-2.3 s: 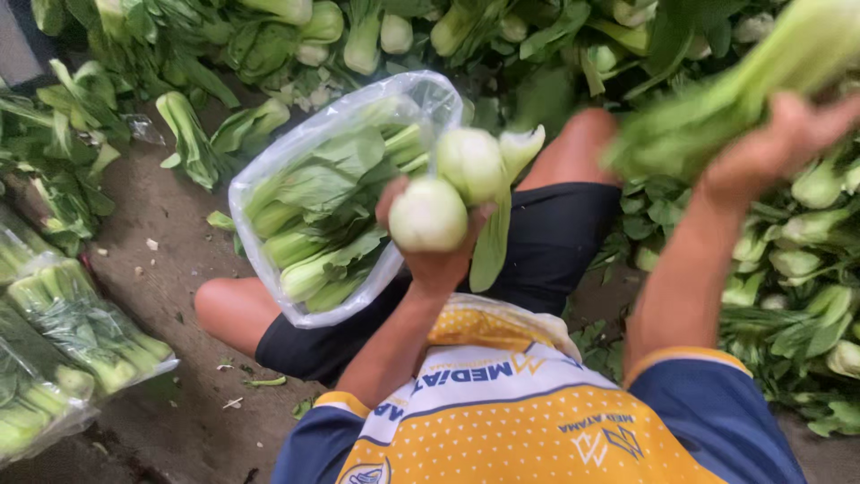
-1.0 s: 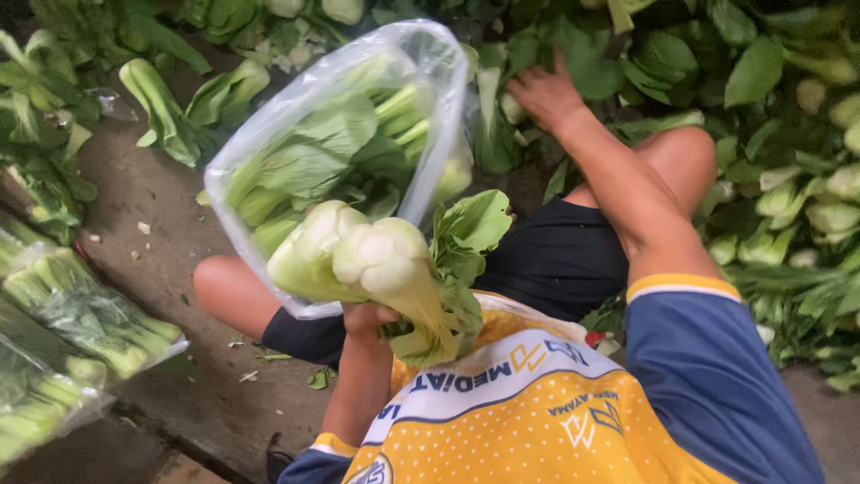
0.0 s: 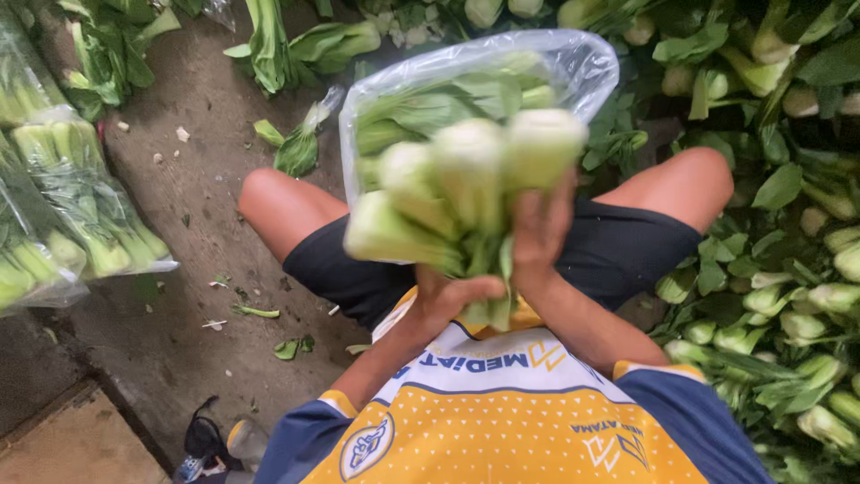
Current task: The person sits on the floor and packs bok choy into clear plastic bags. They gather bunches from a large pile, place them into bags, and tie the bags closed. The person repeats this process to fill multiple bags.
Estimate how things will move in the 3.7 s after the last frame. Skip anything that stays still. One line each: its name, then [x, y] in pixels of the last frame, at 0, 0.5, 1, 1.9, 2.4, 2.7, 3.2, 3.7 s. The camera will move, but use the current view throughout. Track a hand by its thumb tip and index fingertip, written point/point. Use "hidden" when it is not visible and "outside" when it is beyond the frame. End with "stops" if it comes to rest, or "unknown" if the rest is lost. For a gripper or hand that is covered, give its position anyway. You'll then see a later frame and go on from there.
clear plastic bag of bok choy: [470, 108] [515, 150] [457, 165] [489, 165] [485, 158] [503, 155] [472, 148] [471, 156]
bunch of bok choy: [464, 195] [401, 149] [501, 161] [507, 160] [499, 165] [517, 182] [469, 139] [499, 148]
bok choy head: [470, 175] [440, 135] hidden hidden hidden hidden hidden hidden
left hand: [494, 276]/[478, 226] [408, 218]/[394, 140] [480, 219]/[505, 141] [515, 150]/[510, 94] [505, 131]/[496, 102] [508, 145]/[504, 117] [525, 182]/[523, 131] [525, 164]/[512, 106]
right hand: [515, 211]/[534, 166] [592, 86]/[595, 75] [591, 97]/[571, 98] [576, 91]/[570, 99] [568, 88]/[573, 102] [586, 92]/[585, 103] [587, 175]/[600, 153] [578, 210]/[576, 216]

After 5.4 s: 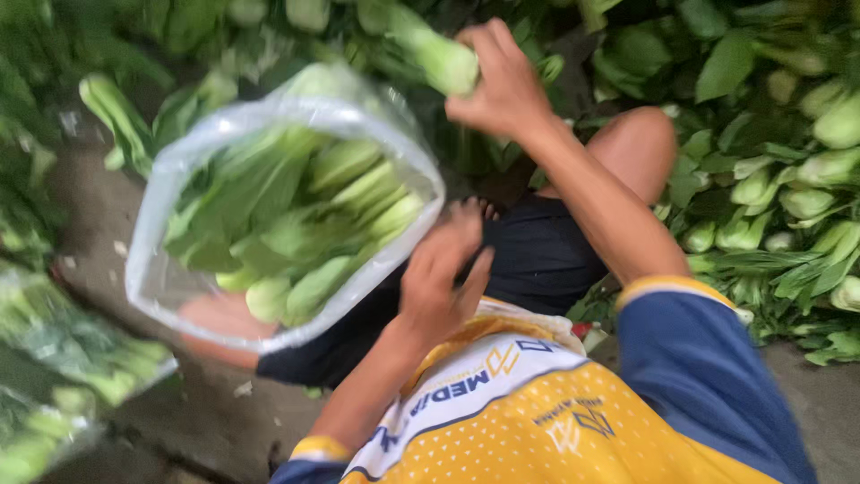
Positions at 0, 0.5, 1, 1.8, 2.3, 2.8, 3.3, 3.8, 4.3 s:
bunch of bok choy: [433, 54] [490, 207] [537, 187] [485, 217] [513, 173] [487, 228] [479, 232] [466, 227] [354, 215]
bok choy head: hidden hidden [655, 164] [509, 195] [542, 145] [470, 202] [469, 212] [445, 211] [299, 238]
bok choy head: hidden hidden hidden outside [669, 126] [530, 213] [528, 222] [523, 208] [345, 201]
bok choy head: hidden hidden hidden hidden hidden outside outside [829, 59] [405, 152]
left hand: [483, 253]/[467, 226] [525, 234]/[485, 171] [578, 218]/[561, 135] [512, 245]/[489, 160] [549, 205]/[513, 127] [504, 254]/[464, 176] [493, 265]/[460, 184] [490, 269]/[436, 180] [394, 241]/[370, 198]

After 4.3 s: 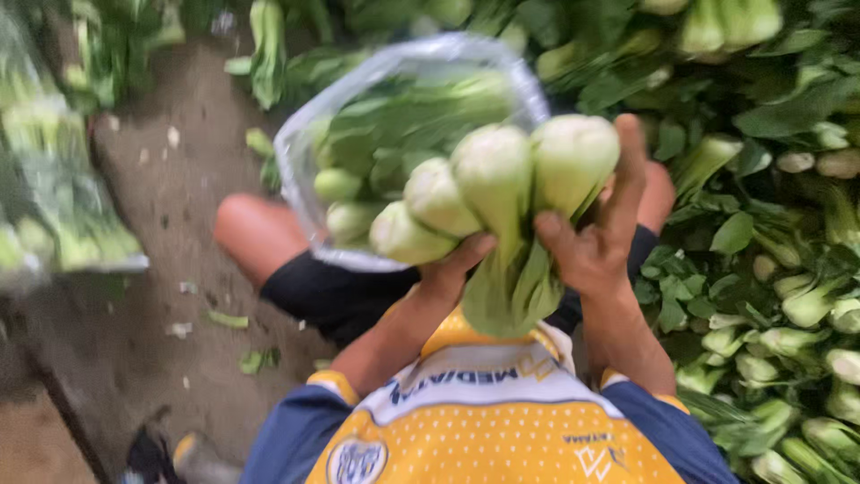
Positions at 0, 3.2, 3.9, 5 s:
clear plastic bag of bok choy: [403, 134] [378, 154] [391, 150] [404, 172]
bunch of bok choy: [494, 202] [344, 198] [370, 166] [367, 201]
right hand: [550, 219]/[639, 128] [371, 191]/[350, 170] [382, 251]/[355, 226] [364, 134]/[362, 117]

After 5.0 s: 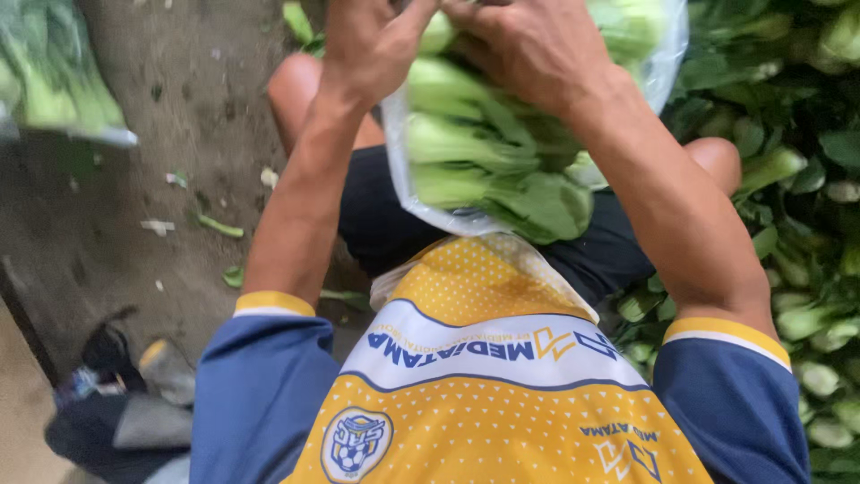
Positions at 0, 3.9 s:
clear plastic bag of bok choy: [524, 114] [580, 71]
bunch of bok choy: [484, 141] [525, 123]
right hand: [470, 53]/[474, 30] outside

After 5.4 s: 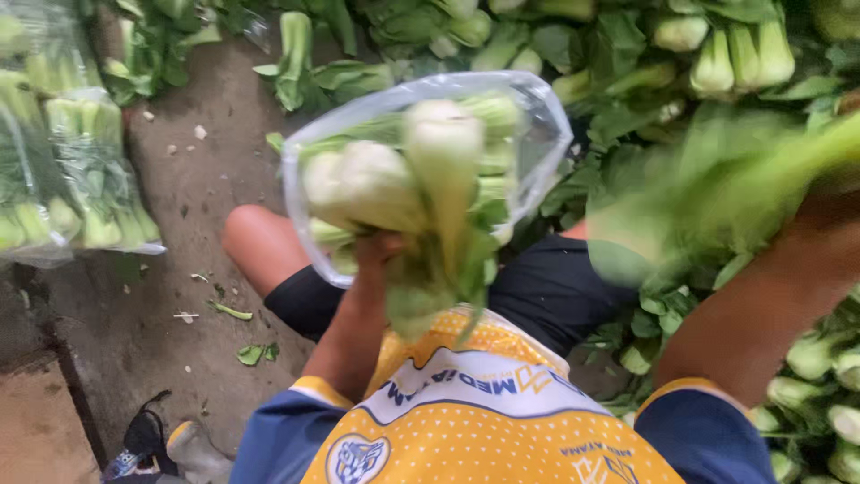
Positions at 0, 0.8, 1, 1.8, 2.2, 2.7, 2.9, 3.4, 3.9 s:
clear plastic bag of bok choy: [423, 168] [423, 168] [423, 168] [417, 199] [420, 205] [430, 205] [421, 204] [421, 200] [424, 196]
bunch of bok choy: [403, 195] [415, 210] [418, 211] [455, 203] [475, 208] [469, 204] [466, 200] [478, 226] [466, 185]
bok choy head: [443, 168] [431, 184] [427, 179] hidden hidden hidden hidden hidden hidden
left hand: [409, 235]/[389, 175] [387, 249]/[379, 200] [415, 264]/[401, 222] [441, 242]/[461, 186] [449, 248]/[480, 199] [495, 176]/[484, 127] [493, 165]/[488, 126] [516, 156]/[509, 132] [491, 253]/[498, 237]

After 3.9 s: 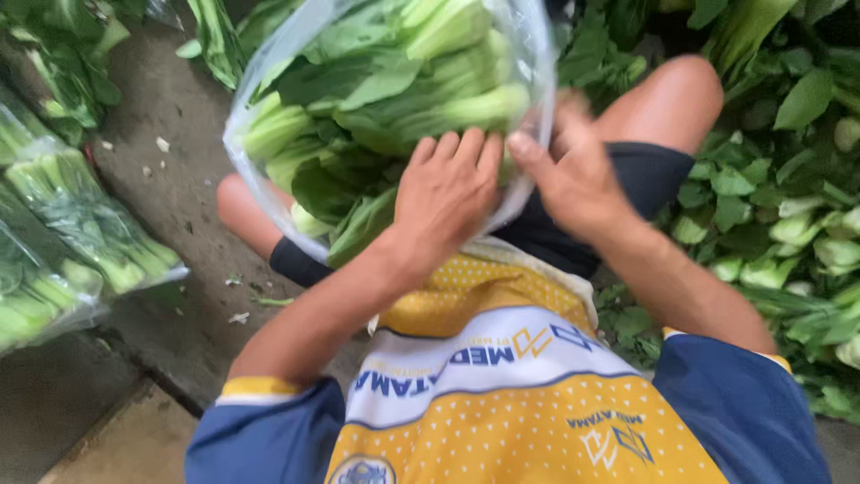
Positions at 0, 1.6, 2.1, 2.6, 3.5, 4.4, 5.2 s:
clear plastic bag of bok choy: [387, 121] [396, 127] [403, 119] [383, 127] [398, 112] [387, 141] [387, 141]
bunch of bok choy: [437, 87] [427, 116] [428, 84] [422, 94] [426, 131] stops
left hand: [491, 159]/[492, 138] [497, 75]/[489, 16] [483, 125]/[482, 97] [477, 180]/[492, 132] [255, 153]/[223, 138] [241, 256]/[181, 221] [652, 211]/[649, 170]
right hand: [521, 114]/[545, 96] outside [560, 136]/[567, 126] [486, 201]/[492, 186] outside [640, 139]/[666, 120] outside/[853, 75]

